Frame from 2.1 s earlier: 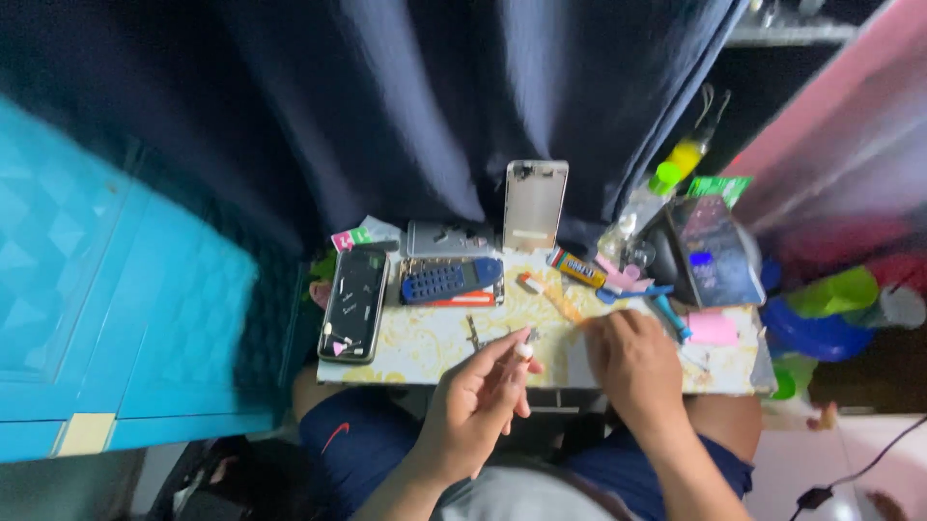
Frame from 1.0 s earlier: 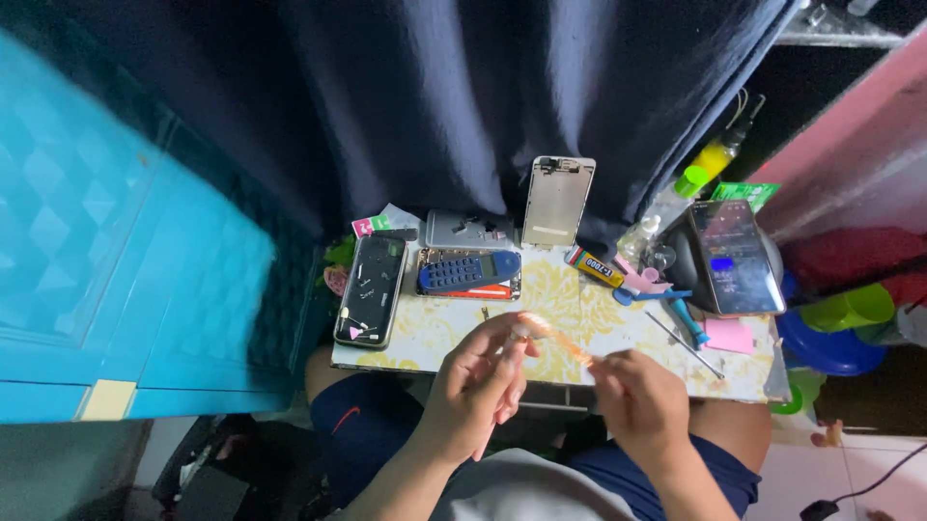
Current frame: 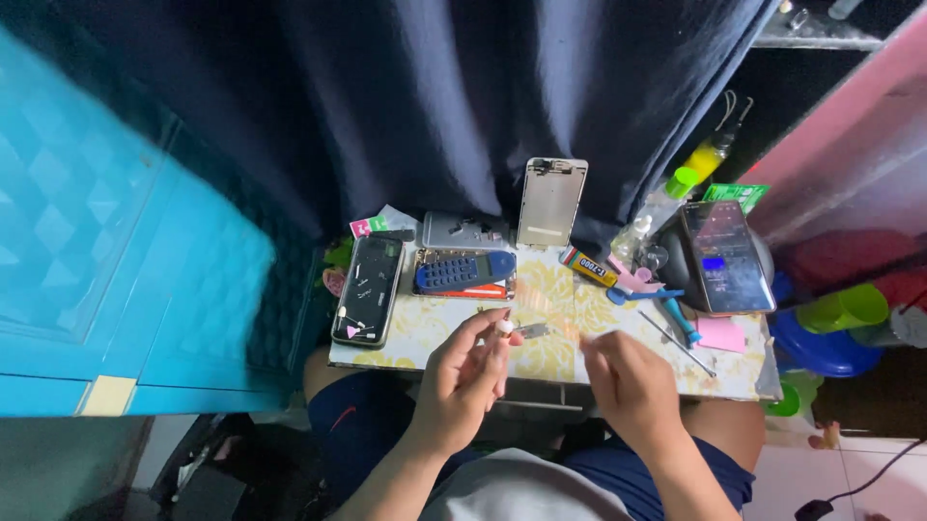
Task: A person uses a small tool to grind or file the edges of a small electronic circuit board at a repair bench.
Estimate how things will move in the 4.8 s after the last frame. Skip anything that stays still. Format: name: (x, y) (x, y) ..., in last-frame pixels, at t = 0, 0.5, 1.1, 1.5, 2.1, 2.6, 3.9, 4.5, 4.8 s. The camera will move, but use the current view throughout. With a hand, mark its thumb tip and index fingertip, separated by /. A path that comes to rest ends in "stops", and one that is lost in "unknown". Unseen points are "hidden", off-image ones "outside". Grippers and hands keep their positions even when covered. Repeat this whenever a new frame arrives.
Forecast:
pink pen-shaped rotary grinder: (494, 362) (485, 363) (488, 399) (486, 409) (487, 409) (491, 401) (499, 380) (526, 392) (530, 404)
orange toothbrush: (565, 330) (573, 352) (581, 374) (572, 337) (587, 319) (579, 341) (608, 325) stops
left hand: (501, 351)/(512, 316) (492, 352)/(505, 318) (495, 352)/(515, 306) (497, 351)/(511, 352) (499, 351)/(513, 360) (511, 361)/(523, 342) (520, 388)/(514, 371) (532, 393)/(517, 405) (548, 400)/(537, 432)
right hand: (588, 353)/(593, 351) (599, 374)/(599, 367) (600, 384)/(597, 373) (594, 366)/(596, 363) (600, 352)/(603, 353) (602, 377)/(602, 367) (571, 355)/(568, 339) (546, 359)/(563, 399) (558, 382)/(572, 397)

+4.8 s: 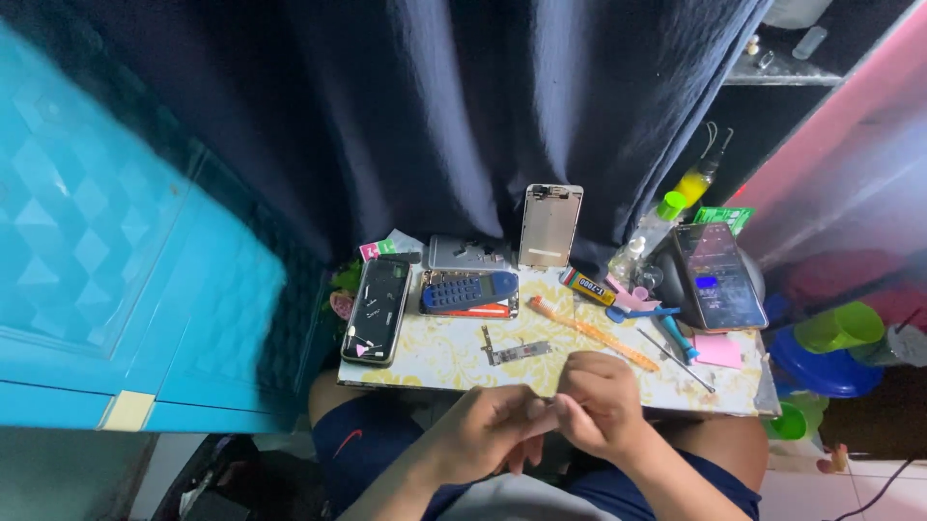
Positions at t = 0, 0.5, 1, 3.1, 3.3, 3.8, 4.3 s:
pink pen-shaped rotary grinder: (533, 417) (533, 394) (535, 384) (476, 366) (459, 369) (503, 389) (532, 379)
left hand: (550, 412)/(540, 446) (538, 412)/(512, 408) (516, 399)/(506, 394) (472, 357)/(502, 366) (454, 365)/(486, 372) (507, 386)/(522, 377) (524, 390)/(538, 392)
right hand: (558, 392)/(573, 409) (582, 350)/(582, 394) (569, 343)/(586, 382) unknown

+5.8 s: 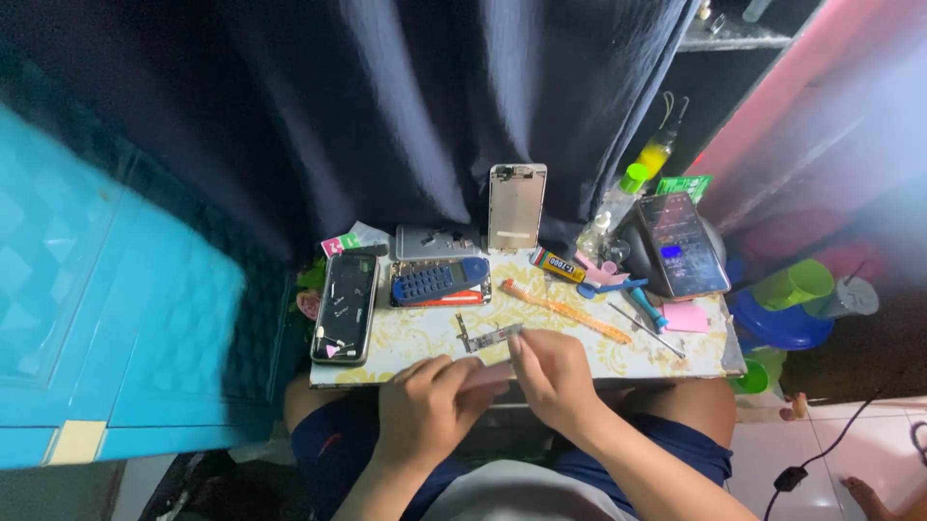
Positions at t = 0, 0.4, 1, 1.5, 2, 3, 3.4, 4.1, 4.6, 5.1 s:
pink pen-shaped rotary grinder: (490, 375) (499, 395) (464, 363) (464, 363) (455, 371) (483, 371) (535, 393) (564, 374) (559, 382) (557, 386)
left hand: (501, 389)/(481, 369) (514, 403)/(483, 413) (468, 349)/(480, 370) (446, 320)/(470, 351) (439, 328)/(461, 358) (485, 372)/(496, 362) (527, 387)/(546, 371) (492, 343)/(488, 331) (491, 340)/(484, 330) (465, 396)/(462, 400)
right hand: (514, 342)/(521, 375) (518, 375)/(530, 391) (505, 351)/(505, 358) (475, 450)/(464, 431) (475, 456)/(459, 445) (521, 426)/(509, 424) (540, 413)/(544, 395) (530, 355)/(538, 341) (528, 362)/(535, 350) (533, 365)/(529, 353)

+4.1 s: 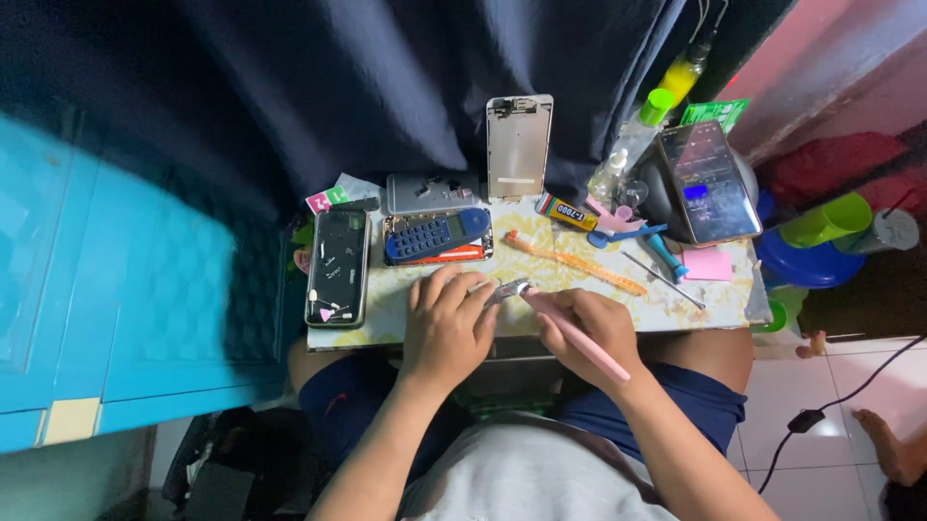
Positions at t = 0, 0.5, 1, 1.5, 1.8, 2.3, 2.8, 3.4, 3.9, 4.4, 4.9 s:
left hand: (496, 303)/(493, 289) (496, 300)/(488, 289) (468, 362)/(465, 365) (373, 381)/(339, 378) (379, 407)/(340, 398) (383, 403)/(355, 411) (497, 306)/(487, 290) (496, 303)/(483, 296) stops
right hand: (538, 315)/(546, 300) (535, 322)/(544, 309) (541, 325)/(537, 313) (538, 328)/(533, 300) (541, 332)/(532, 304) (539, 330)/(532, 300) (528, 312)/(535, 293) stops

